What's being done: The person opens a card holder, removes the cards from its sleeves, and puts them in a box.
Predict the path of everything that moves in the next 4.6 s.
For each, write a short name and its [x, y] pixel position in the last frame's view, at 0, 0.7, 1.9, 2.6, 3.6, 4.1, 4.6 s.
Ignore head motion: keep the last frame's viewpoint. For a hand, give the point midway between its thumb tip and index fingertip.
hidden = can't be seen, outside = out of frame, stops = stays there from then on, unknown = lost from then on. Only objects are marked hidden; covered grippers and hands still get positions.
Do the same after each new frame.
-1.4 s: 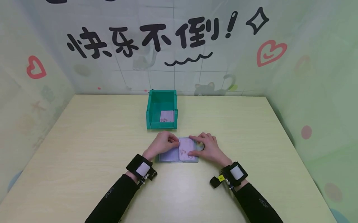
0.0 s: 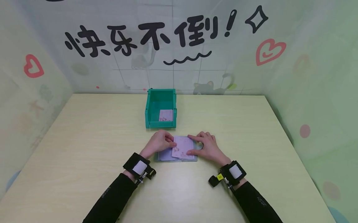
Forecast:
pink patterned card: [180, 147] [168, 145] [164, 112] [167, 115] stops
left hand: [173, 142] [163, 139] [160, 109] [164, 119] [176, 144] stops

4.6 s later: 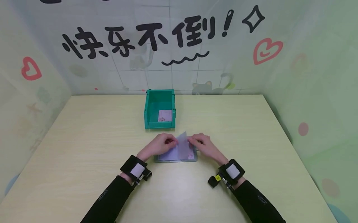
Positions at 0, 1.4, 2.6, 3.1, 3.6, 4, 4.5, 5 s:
pink patterned card: [190, 152] [190, 152] [184, 147] [183, 148] [177, 147] [170, 144] [163, 119] [163, 112]
left hand: [175, 143] [176, 141] [176, 142] [174, 143] [170, 141] [164, 136] [156, 114] [159, 110]

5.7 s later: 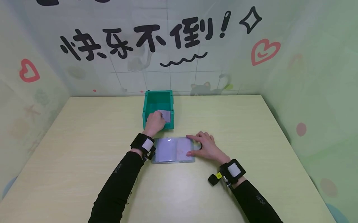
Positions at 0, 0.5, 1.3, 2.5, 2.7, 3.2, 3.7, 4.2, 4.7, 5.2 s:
pink patterned card: hidden hidden hidden [185, 149] [185, 149] [184, 148] [183, 148] [178, 148] [172, 147] [164, 128]
left hand: [161, 120] [166, 122] [172, 141] [170, 141] [176, 144] [176, 142] [175, 142] [170, 143] [166, 140] [158, 122]

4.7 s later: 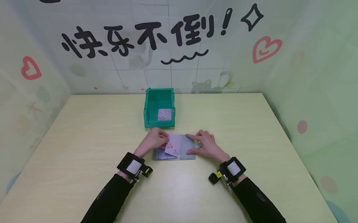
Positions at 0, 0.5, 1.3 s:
pink patterned card: [173, 145] [165, 126] [166, 113]
left hand: [167, 138] [159, 120] [163, 113]

